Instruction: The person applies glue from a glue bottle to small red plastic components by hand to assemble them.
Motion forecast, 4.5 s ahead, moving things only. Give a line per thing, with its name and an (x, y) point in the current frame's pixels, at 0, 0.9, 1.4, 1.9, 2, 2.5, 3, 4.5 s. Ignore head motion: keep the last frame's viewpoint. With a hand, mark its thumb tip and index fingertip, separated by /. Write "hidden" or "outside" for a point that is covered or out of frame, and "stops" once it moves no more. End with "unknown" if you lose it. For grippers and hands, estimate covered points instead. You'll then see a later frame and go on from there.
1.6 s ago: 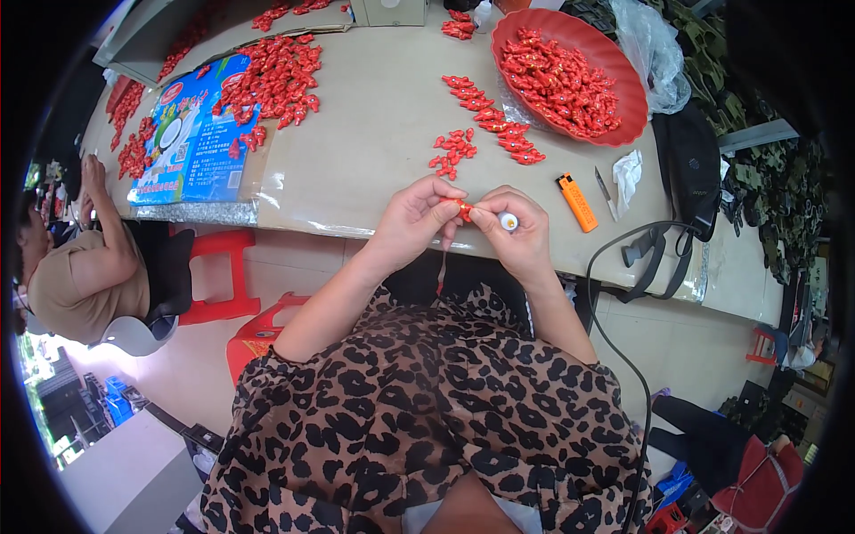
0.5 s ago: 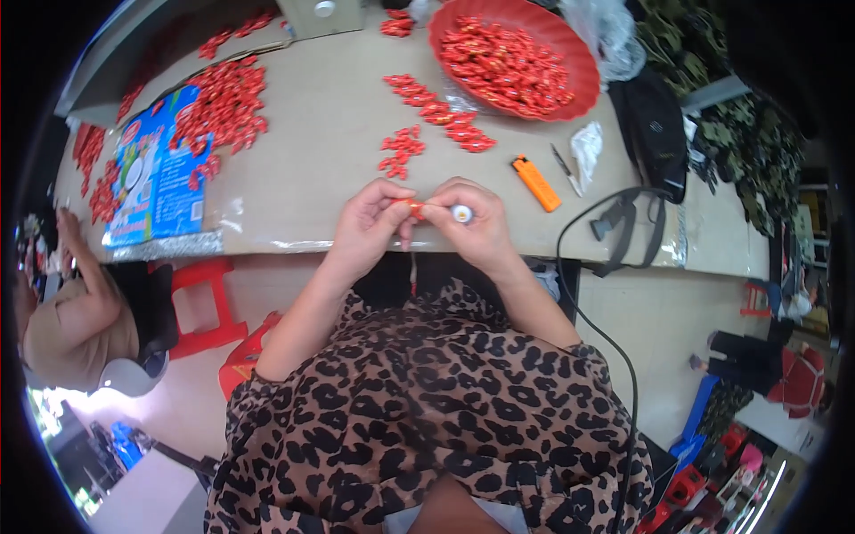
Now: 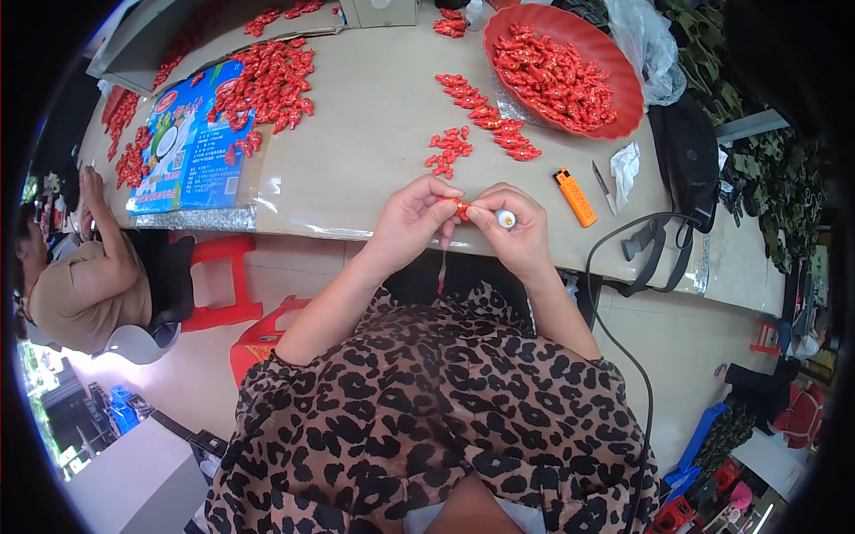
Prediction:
white glue bottle with yellow nozzle: (505, 219) (506, 219) (507, 220) (509, 219) (510, 219) (509, 221) (507, 223) (526, 214)
red plastic ornament with gold marks: (461, 210) (459, 208) (460, 203) (463, 207) (464, 206) (462, 207) (460, 208) (432, 66)
left hand: (454, 204)/(461, 198) (454, 205)/(461, 199) (452, 209)/(460, 192) (452, 206)/(465, 193) (453, 205)/(466, 192) (452, 207)/(465, 191) (454, 211)/(465, 193) (434, 71)/(431, 61)
right hand: (474, 214)/(478, 216) (474, 214)/(477, 213) (475, 217)/(478, 207) (476, 217)/(478, 208) (476, 216)/(478, 210) (474, 216)/(479, 209) (473, 218)/(477, 209) (497, 205)/(496, 199)

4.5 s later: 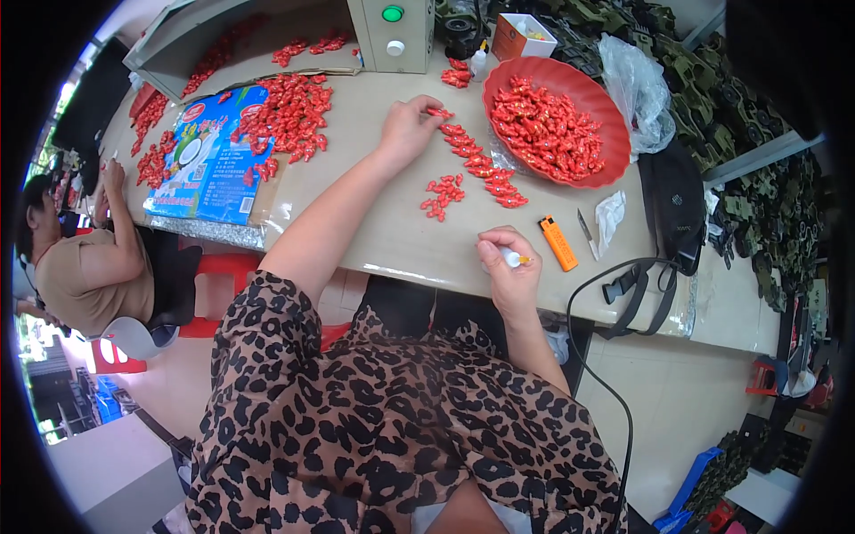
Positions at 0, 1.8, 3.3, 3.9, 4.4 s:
white glue bottle with yellow nozzle: (510, 258) (495, 230) (489, 237) stops
red plastic ornament with gold marks: hidden (426, 201) (429, 220) stops
left hand: (440, 119)/(438, 109) (426, 214)/(426, 189) (440, 233)/(423, 212) stops
right hand: (483, 248)/(483, 242) (495, 232)/(500, 204) (477, 243)/(494, 227) stops

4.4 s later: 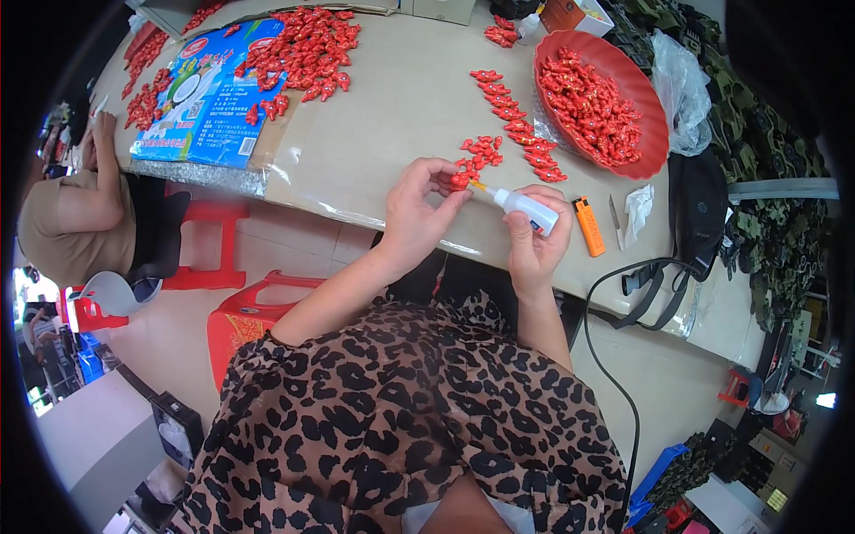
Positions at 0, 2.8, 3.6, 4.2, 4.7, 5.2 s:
white glue bottle with yellow nozzle: (528, 208) (527, 212) (529, 210) (554, 195) (537, 205) (535, 207)
left hand: (469, 195)/(456, 172) (464, 194)/(452, 170) (466, 196)/(454, 172) (451, 161)/(469, 168) stops
right hand: (515, 214)/(533, 200) (513, 215)/(533, 202) (515, 214)/(535, 202) (568, 195)/(559, 183) (530, 206)/(542, 196) unknown

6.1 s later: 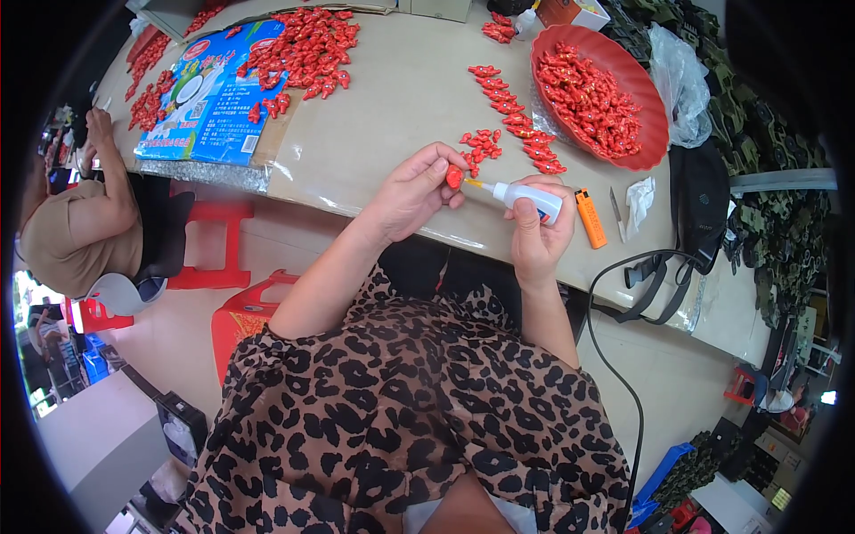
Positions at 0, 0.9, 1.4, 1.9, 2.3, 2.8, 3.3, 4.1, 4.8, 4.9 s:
white glue bottle with yellow nozzle: (532, 200) (532, 200) (548, 198) (543, 199) (543, 200) (540, 202) (538, 201) (559, 190) stops
red plastic ornament with gold marks: (454, 176) (456, 176) (462, 172) (462, 172) (462, 172) (462, 171) (462, 171) (456, 173) (437, 172) (437, 173)
left hand: (447, 160)/(463, 169) (447, 162)/(462, 167) (457, 175)/(460, 159) (460, 180)/(459, 157) (458, 181)/(459, 157) (459, 181)/(459, 158) (460, 182)/(460, 160) (442, 169)/(457, 162) (432, 156)/(451, 166) (433, 156)/(451, 167)
right hand: (520, 201)/(534, 193) (523, 200)/(536, 193) (552, 197)/(553, 194) (540, 198)/(548, 195) (539, 199)/(547, 195) (535, 201)/(545, 196) (526, 201)/(542, 196) (568, 193)/(562, 169) (565, 191)/(555, 171) (566, 190)/(553, 170)

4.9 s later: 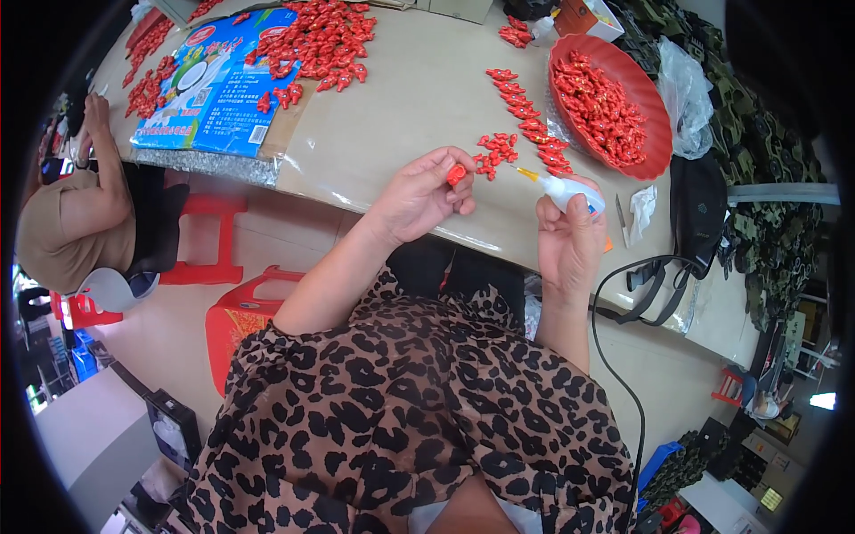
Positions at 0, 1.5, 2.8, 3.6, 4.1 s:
white glue bottle with yellow nozzle: (572, 195) (517, 179) (537, 207) (528, 209) (526, 209)
red plastic ornament with gold marks: (456, 174) (467, 167) (477, 173) (485, 182) (486, 187)
small red plastic piece: hidden hidden (520, 184) (499, 188) (498, 193)
left hand: (453, 157)/(471, 169) (452, 157)/(471, 156) (462, 163)/(479, 163) (473, 176)/(483, 174) (476, 179)/(485, 177)
right hand: (585, 199)/(571, 178) (496, 182)/(513, 176) (538, 183)/(533, 185) (518, 182)/(515, 195) (514, 186)/(512, 195)

